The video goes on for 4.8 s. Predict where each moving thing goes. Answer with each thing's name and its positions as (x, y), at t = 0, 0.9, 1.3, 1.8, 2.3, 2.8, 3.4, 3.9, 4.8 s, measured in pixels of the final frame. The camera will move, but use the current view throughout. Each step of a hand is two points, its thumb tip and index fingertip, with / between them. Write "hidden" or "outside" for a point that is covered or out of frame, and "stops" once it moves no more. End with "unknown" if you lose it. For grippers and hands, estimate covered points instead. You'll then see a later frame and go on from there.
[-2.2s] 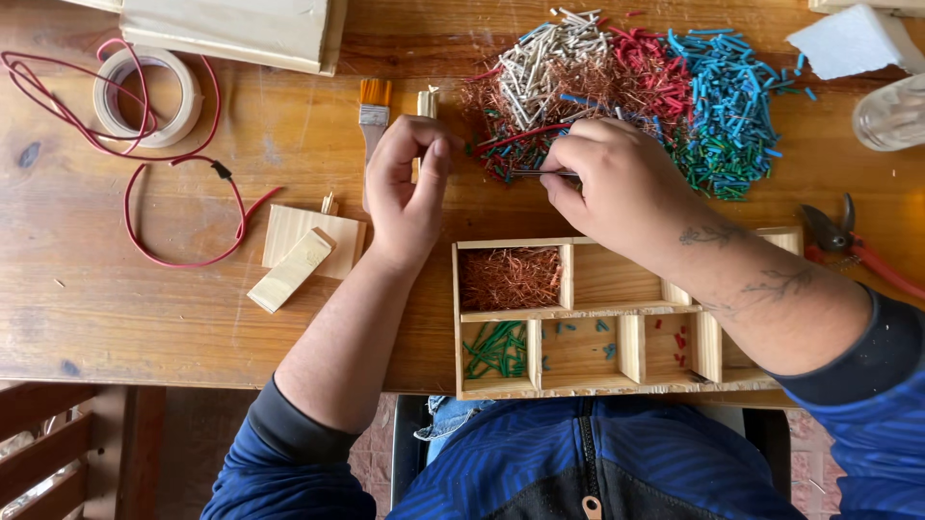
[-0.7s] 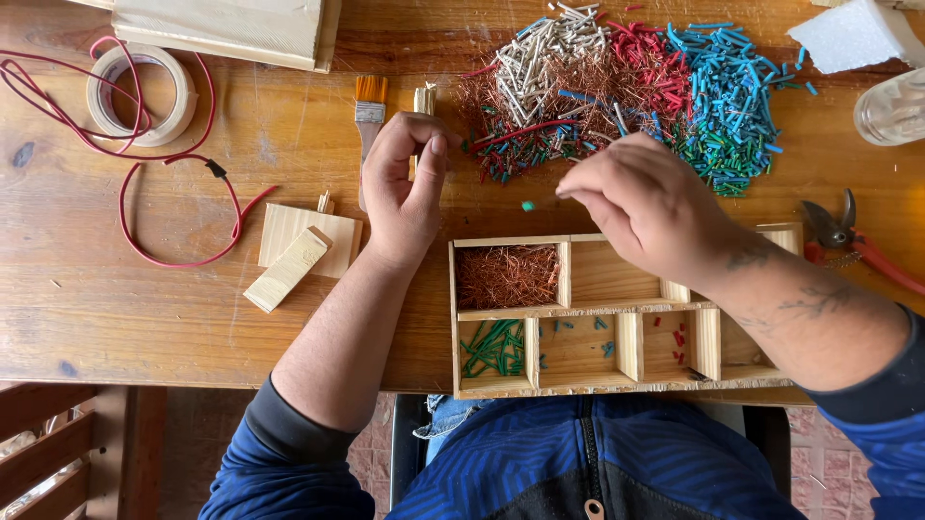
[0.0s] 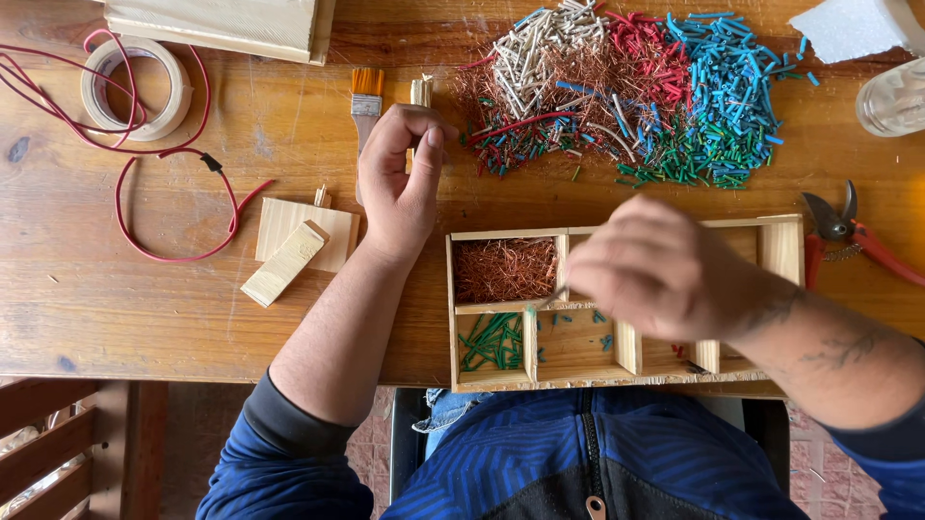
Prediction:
metal tweezers: (578, 285) (621, 151) (614, 152) (605, 225) (590, 245) (585, 257) (624, 273) (601, 275) (596, 277)
small green wire piece: hidden hidden hidden (553, 266) (549, 291) (533, 280) (531, 269) stops
left hand: (433, 128)/(442, 147) (434, 127)/(445, 146) (434, 127)/(445, 145) (434, 128)/(445, 144) (443, 145)/(461, 153) (537, 287)/(541, 273) (544, 271)/(535, 271) (547, 274)/(527, 271) (551, 270)/(533, 270)
right hand: (582, 290)/(567, 280) (639, 144)/(621, 155) (633, 142)/(621, 154) (584, 227)/(575, 229) (579, 253)/(566, 251) (571, 271)/(562, 262) (635, 284)/(609, 257) (609, 280)/(572, 267) (607, 284)/(568, 266)

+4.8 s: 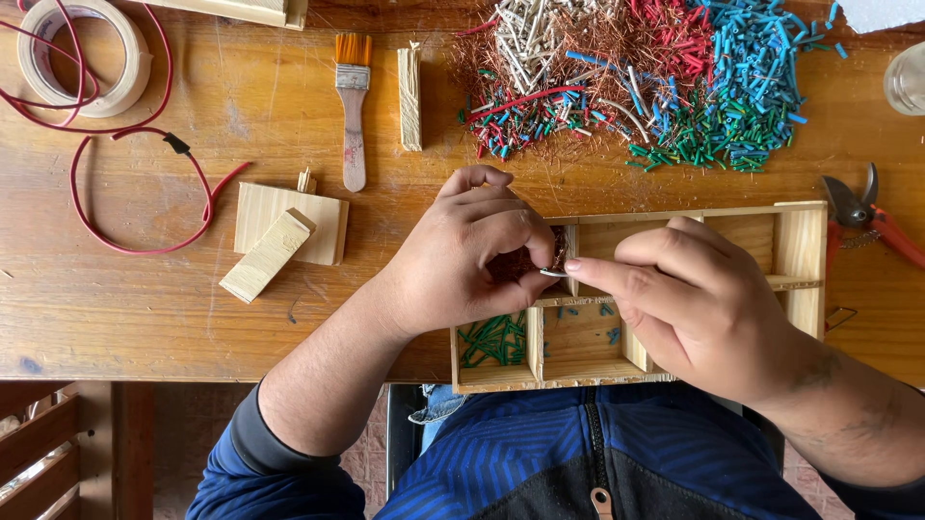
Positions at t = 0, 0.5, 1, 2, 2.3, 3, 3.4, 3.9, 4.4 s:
metal tweezers: (607, 274) (607, 273) (606, 277) (606, 272) (621, 267) (618, 270) (615, 268) (610, 269) (650, 271)
small green wire piece: (542, 270) (544, 269) (540, 271) (541, 269) (550, 262) (550, 263) (552, 262) (552, 259) (563, 263)
left hand: (558, 266)/(539, 267) (553, 266)/(534, 270) (552, 272)/(535, 273) (557, 270)/(542, 269) (554, 256)/(550, 261) (557, 259)/(551, 261) (558, 260)/(553, 260) (559, 255)/(549, 254) (565, 260)/(560, 259)
right hand: (618, 281)/(577, 263) (619, 281)/(577, 265) (603, 288)/(568, 270) (606, 276)/(563, 262) (634, 278)/(596, 254) (630, 279)/(586, 257) (617, 270)/(579, 255) (646, 286)/(570, 256) (633, 279)/(622, 266)

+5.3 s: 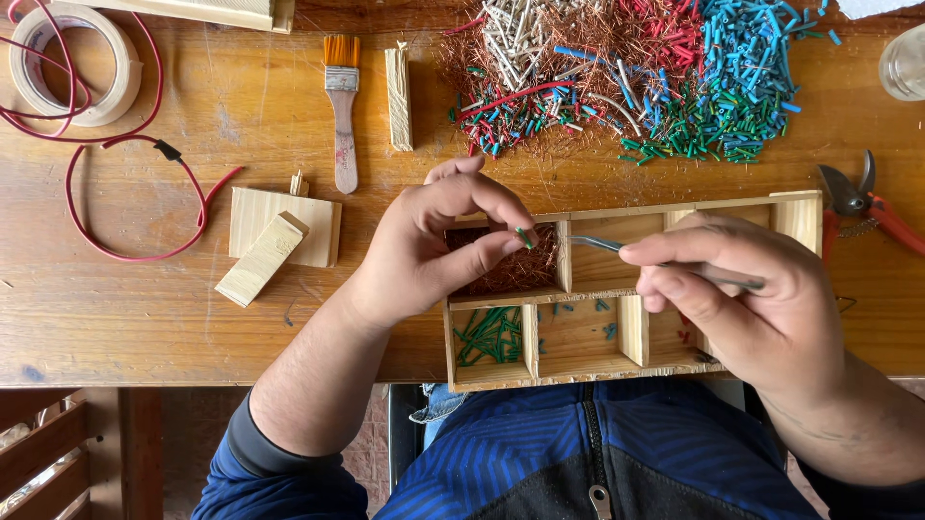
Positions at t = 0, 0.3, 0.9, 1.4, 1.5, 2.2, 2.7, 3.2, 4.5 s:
metal tweezers: (668, 261) (669, 253) (620, 270) (615, 275) (647, 268) (636, 292) (631, 292) (629, 293) (586, 176)
small green wire piece: (525, 237) (522, 234) (539, 274) (539, 273) (535, 269) (537, 264) (542, 264) (542, 264) (533, 251)
left hand: (518, 244)/(521, 229) (517, 239)/(519, 230) (537, 281)/(519, 284) (534, 257)/(535, 269) (533, 254)/(535, 266) (532, 248)/(541, 263) (537, 250)/(545, 259) (538, 248)/(548, 258) (517, 232)/(528, 249)
right hand: (659, 274)/(631, 255) (639, 271)/(621, 246) (591, 269)/(561, 273) (581, 278)/(549, 270) (635, 268)/(564, 254) (578, 292)/(584, 288) (575, 286)/(594, 283) (573, 290)/(579, 284) (548, 198)/(567, 185)

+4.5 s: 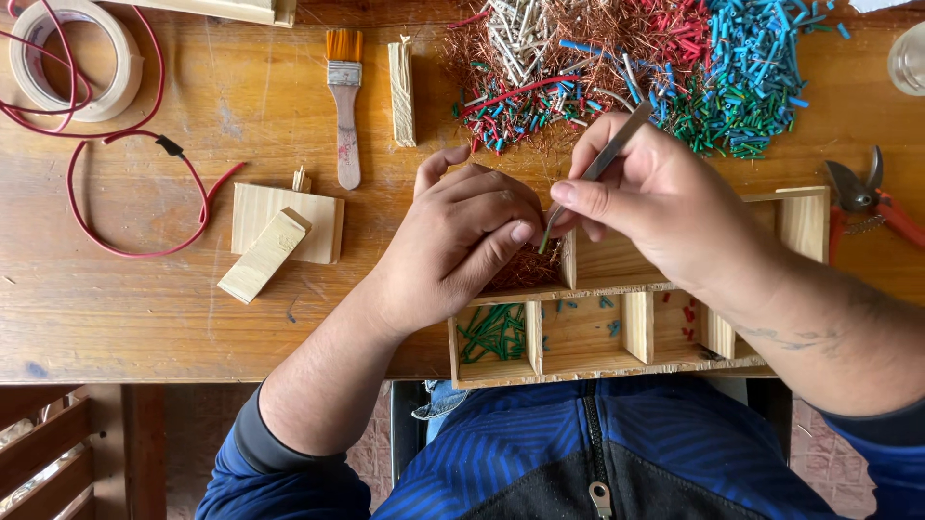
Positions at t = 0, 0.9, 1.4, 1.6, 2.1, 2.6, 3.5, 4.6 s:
metal tweezers: (596, 169) (630, 197) (638, 184) (638, 186) (647, 219) (646, 243) (619, 237) (645, 234)
left hand: (527, 225)/(536, 243) (547, 248)/(535, 244) (534, 231)/(551, 241) (536, 226)/(554, 240) (538, 253)/(553, 249) (546, 250)/(551, 244) (554, 252)/(553, 246) (533, 223)/(532, 202)
right hand: (557, 192)/(576, 179) (573, 217)/(583, 215) (592, 192)/(615, 188) (595, 193)/(614, 193) (603, 226)/(640, 217) (599, 242)/(634, 234) (570, 249)/(585, 250) (605, 240)/(619, 235)

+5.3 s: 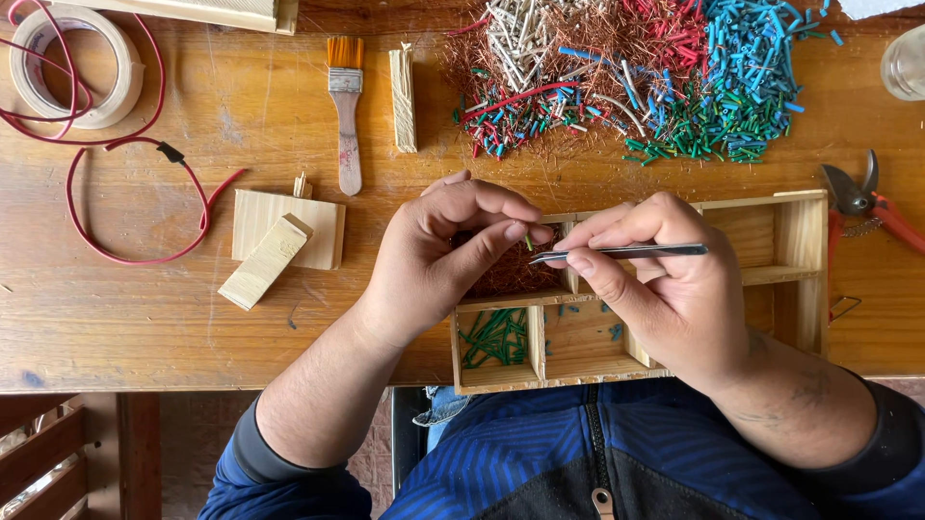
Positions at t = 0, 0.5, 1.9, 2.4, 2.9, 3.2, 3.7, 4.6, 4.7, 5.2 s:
metal tweezers: (620, 253) (647, 246) (642, 311) (643, 310) (642, 280) (607, 350) (658, 234) (533, 148) stops
small green wire piece: (528, 241) (534, 241) (539, 271) (541, 266) (546, 262) hidden hidden hidden hidden hidden
left hand: (524, 230)/(535, 222) (523, 236)/(533, 230) (524, 267)/(526, 249) (527, 264)/(525, 249) (533, 263)/(536, 252) (428, 167)/(436, 162) (450, 157)/(464, 159) (453, 145)/(472, 143) stops
right hand: (580, 260)/(605, 253) (615, 246)/(611, 227) (581, 305)/(610, 294) (575, 290)/(593, 287) (574, 285)/(597, 274) (541, 348)/(560, 345) (646, 241)/(620, 232) (525, 142)/(517, 140) (519, 141)/(510, 141) (518, 140)/(507, 145)

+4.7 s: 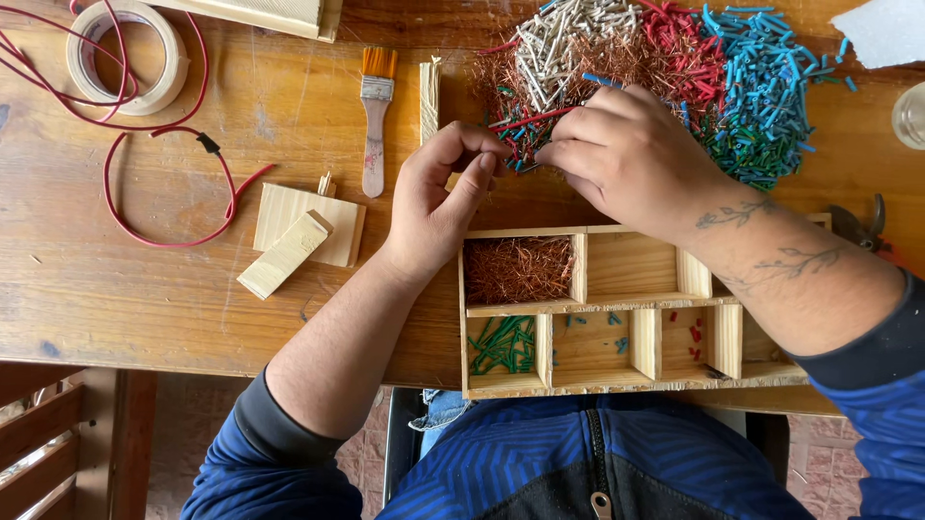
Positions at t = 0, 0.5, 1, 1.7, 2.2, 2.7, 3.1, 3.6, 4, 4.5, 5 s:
metal tweezers: (564, 163) (559, 164) (558, 164) (624, 250) (599, 303) (651, 283) (632, 293) (626, 289) (627, 288) (648, 276) (637, 273)
small red wire piece: hidden hidden hidden (592, 253) (556, 289) (559, 280) (559, 287) (561, 277) (564, 276) (594, 279) (572, 271)
left hand: (490, 156)/(504, 156) (492, 157)/(506, 158) (495, 157)/(509, 158) (541, 269)/(547, 232) (554, 294)/(553, 284) (565, 273)/(554, 277) (565, 278)/(554, 282) (561, 260)/(556, 271) (563, 258)/(561, 266) (580, 292)/(564, 259) (571, 277)/(580, 267)
right hand: (548, 158)/(540, 157) (547, 157)/(536, 161) (550, 156)/(535, 157) (630, 245)/(600, 244) (602, 294)/(571, 288) (652, 280)/(642, 267) (638, 298)/(624, 278) (632, 292)/(611, 283) (629, 296)/(605, 275) (645, 281)/(627, 265) (647, 272)/(632, 259)

